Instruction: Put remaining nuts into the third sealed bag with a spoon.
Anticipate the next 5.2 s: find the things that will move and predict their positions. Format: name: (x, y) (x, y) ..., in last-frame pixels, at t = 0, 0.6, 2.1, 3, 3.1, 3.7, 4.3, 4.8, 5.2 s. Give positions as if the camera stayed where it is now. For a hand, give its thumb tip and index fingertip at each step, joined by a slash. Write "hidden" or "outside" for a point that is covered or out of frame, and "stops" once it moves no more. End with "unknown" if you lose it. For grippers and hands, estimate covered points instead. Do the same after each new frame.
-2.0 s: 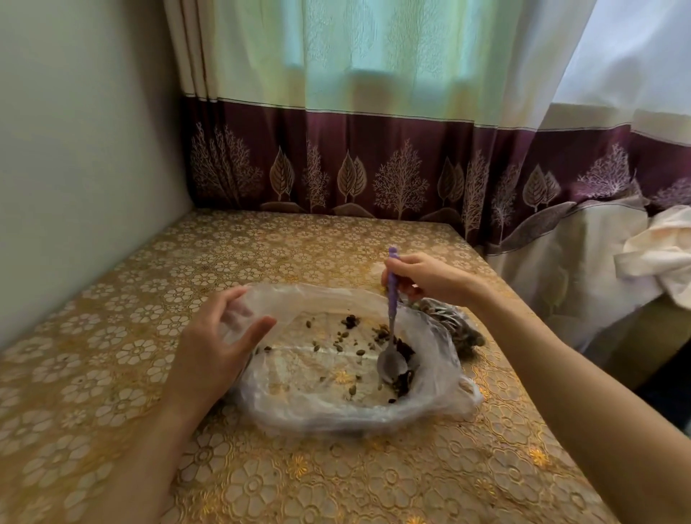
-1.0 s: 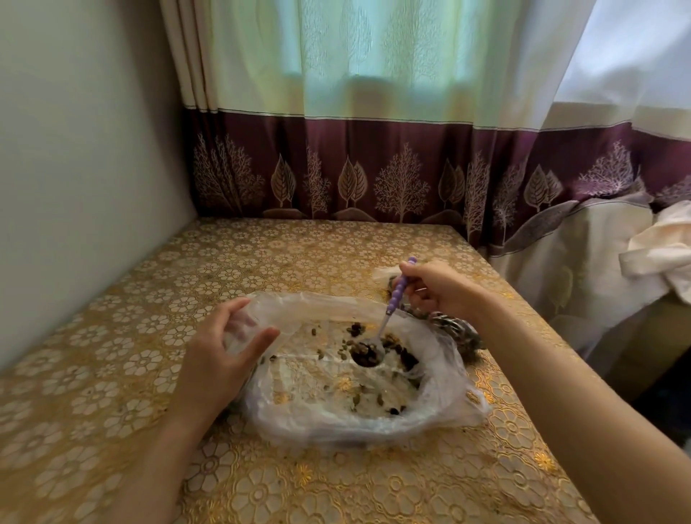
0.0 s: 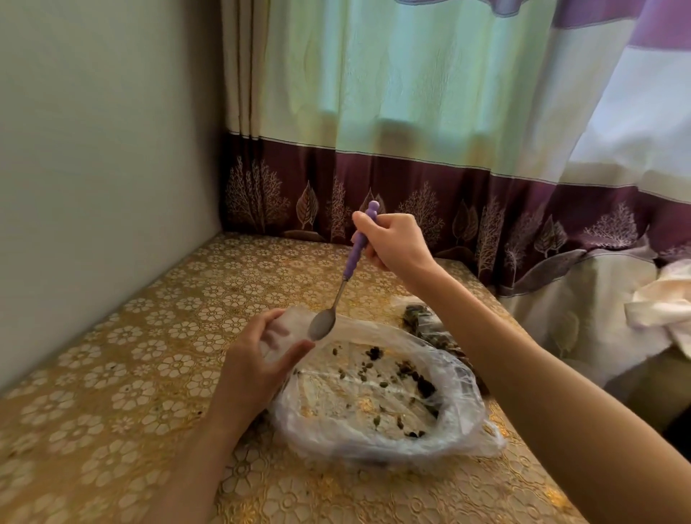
purple-handled metal spoon: (348, 274) (426, 355) (406, 310) (390, 294) (411, 311) (473, 390) (458, 382) (410, 361) (408, 360)
small clear zip bag partly filled with nuts: (281, 357) (284, 365) (289, 363) (286, 362) (286, 363) (283, 374) stops
left hand: (313, 345)/(288, 306) (314, 347)/(291, 308) (325, 354)/(296, 308) (320, 347)/(292, 312) (321, 350)/(294, 311) (319, 351)/(304, 321) (326, 353)/(309, 322) (324, 352)/(303, 317) (323, 351)/(305, 317)
right hand: (357, 212)/(355, 243) (432, 301)/(424, 324) (437, 271)/(429, 291) (423, 249)/(409, 278) (453, 273)/(436, 297) (510, 361)/(493, 386) (477, 366)/(465, 377) (426, 348)/(414, 357) (431, 351)/(412, 360)

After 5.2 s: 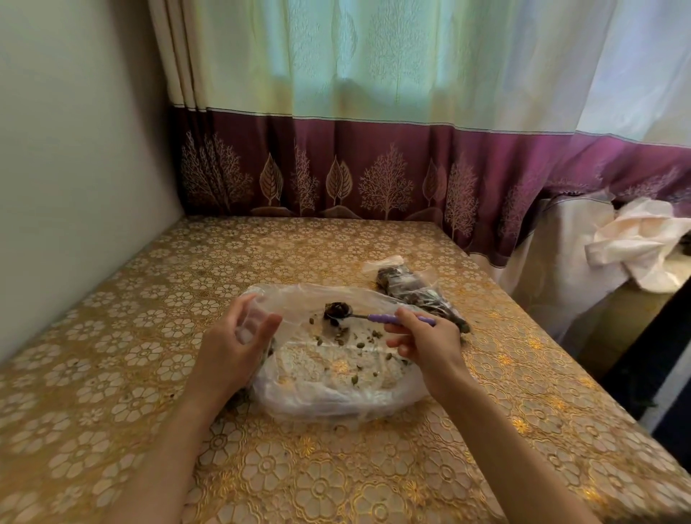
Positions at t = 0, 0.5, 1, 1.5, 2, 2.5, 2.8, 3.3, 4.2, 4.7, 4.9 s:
purple-handled metal spoon: (377, 319) (348, 285) (326, 281) (394, 331) (363, 313) (344, 318) (353, 286) (309, 277) (322, 334) (295, 337) (291, 338)
small clear zip bag partly filled with nuts: (252, 344) (244, 342) (240, 342) (241, 342) (241, 342) (242, 340) (244, 341) (239, 340) (222, 328) stops
left hand: (281, 317)/(268, 289) (269, 311)/(252, 283) (263, 310)/(242, 279) (261, 309)/(238, 279) (261, 307)/(239, 278) (259, 307)/(239, 278) (260, 307)/(235, 271) (258, 305)/(240, 276) (218, 291)/(210, 275) (227, 291)/(220, 278) (226, 292)/(218, 277)
right hand: (398, 308)/(380, 319) (380, 267)/(360, 286) (357, 276)/(348, 274) (416, 298)/(403, 326) (382, 292)/(368, 313) (364, 308)/(347, 321) (382, 270)/(362, 291) (338, 262)/(329, 264) (341, 295)/(333, 327) (312, 324)/(296, 339) (310, 331)/(298, 339)

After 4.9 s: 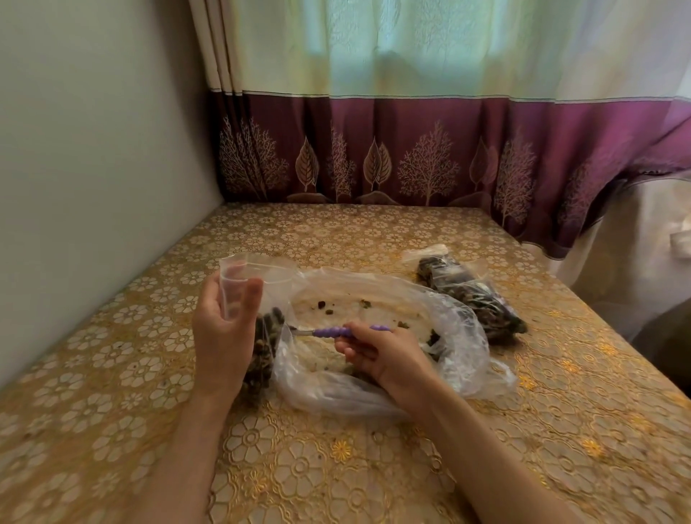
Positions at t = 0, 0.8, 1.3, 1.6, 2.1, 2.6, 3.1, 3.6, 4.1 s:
purple-handled metal spoon: (326, 332) (366, 321) (394, 272) (360, 284) (416, 285) (436, 333) (432, 347) (400, 356) (376, 350)
small clear zip bag partly filled with nuts: (258, 323) (256, 324) (276, 325) (276, 327) stops
left hand: (257, 282)/(251, 265) (254, 280)/(248, 266) (305, 301)/(277, 266) (307, 304)/(278, 266) (302, 301)/(270, 265) (296, 300)/(267, 266) stops
right hand: (346, 325)/(334, 334) (395, 308)/(381, 321) (437, 259)/(414, 272) (399, 274)/(378, 279) (453, 253)/(433, 275) (460, 279)/(450, 309) (449, 296)/(440, 326) (426, 312)/(418, 341) (410, 310)/(394, 337)

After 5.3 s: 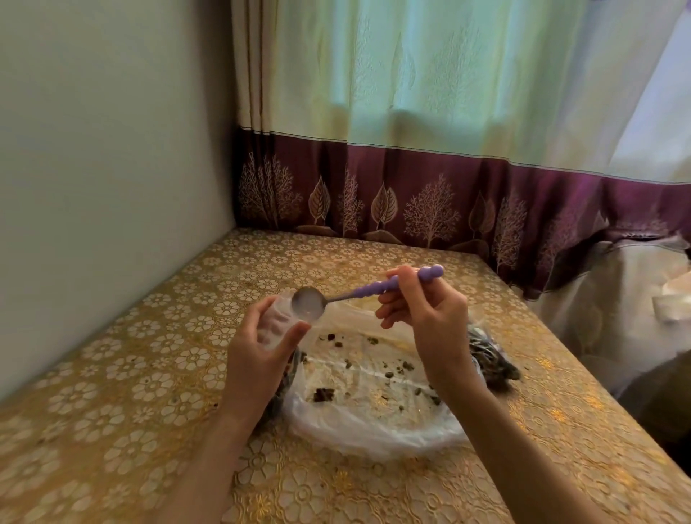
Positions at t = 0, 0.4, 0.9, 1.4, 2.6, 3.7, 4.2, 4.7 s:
purple-handled metal spoon: (366, 291) (396, 337) (376, 378) (369, 384) (368, 282) (339, 330) (324, 337) (350, 329)
left hand: (309, 327)/(277, 288) (307, 327)/(278, 293) (307, 323)/(278, 292) (308, 326)/(280, 292) (302, 322)/(278, 294) (294, 316)/(273, 292) (293, 316)/(275, 291) (284, 314)/(268, 291)
right hand: (403, 266)/(384, 285) (431, 313)/(415, 328) (405, 343)/(392, 364) (399, 350)/(384, 374) (405, 261)/(385, 279) (363, 301)/(344, 328) (346, 329)/(327, 338) (378, 318)/(352, 329)

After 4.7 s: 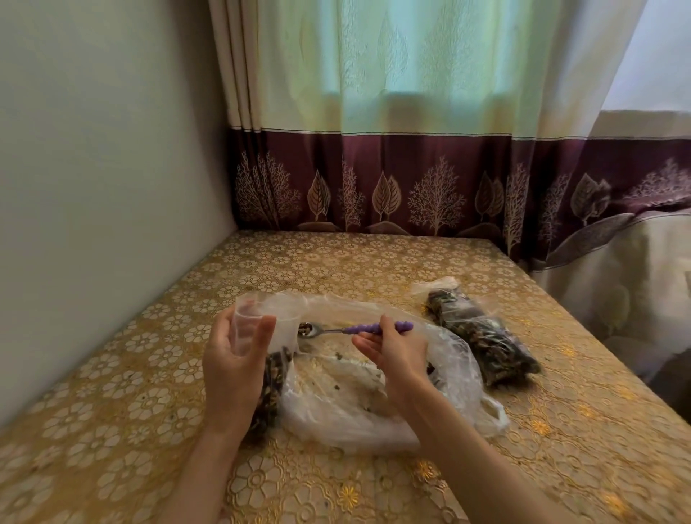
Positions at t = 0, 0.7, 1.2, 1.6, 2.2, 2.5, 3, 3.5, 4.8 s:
purple-handled metal spoon: (352, 330) (345, 285) (477, 325) (476, 345) (562, 363) (511, 342) (497, 408) (505, 417) (495, 412)
small clear zip bag partly filled with nuts: (267, 361) (269, 366) (275, 367) (289, 370) (355, 334) (351, 356) (372, 394) (366, 386) (365, 382)
large translucent white plastic bag: (379, 374) (379, 374) (379, 374) (393, 382) (374, 391) stops
left hand: (270, 323)/(258, 296) (281, 328)/(261, 296) (284, 332)/(273, 296) (289, 332)/(282, 298) (363, 280)/(354, 259) (357, 303)/(349, 294) (393, 386)/(369, 323) (394, 388)/(372, 346) (383, 373)/(366, 338)
right hand: (382, 316)/(354, 331) (384, 254)/(364, 277) (483, 266)/(471, 292) (437, 357)/(447, 338) (488, 297)/(501, 322) (551, 293)/(513, 318) (514, 391)/(495, 396) (496, 396)/(501, 410) (510, 404)/(495, 401)

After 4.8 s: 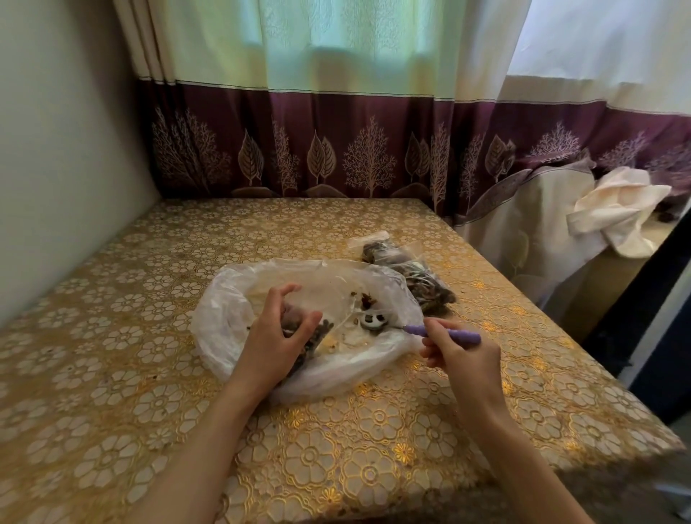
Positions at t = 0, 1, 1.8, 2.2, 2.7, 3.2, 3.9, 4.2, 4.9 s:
purple-handled metal spoon: (417, 331) (404, 280) (408, 312) (420, 313) (410, 310) (406, 283) (409, 265) (409, 306) (420, 316)
small clear zip bag partly filled with nuts: (306, 322) (307, 322) (307, 322) (307, 322) (307, 322) (304, 319) (301, 313) stops
left hand: (321, 311)/(303, 283) (329, 326)/(309, 292) (329, 320)/(309, 290) (327, 320)/(309, 292) (326, 320)/(308, 290) (322, 315)/(300, 286) (312, 301)/(290, 275) (308, 298)/(285, 272) (308, 299)/(289, 281)
right hand: (428, 322)/(416, 322) (418, 282)/(410, 274) (424, 295)/(407, 305) (431, 300)/(420, 308) (421, 305)/(412, 302) (424, 277)/(411, 277) (426, 256)/(411, 260) (425, 277)/(411, 301) (445, 293)/(419, 308)

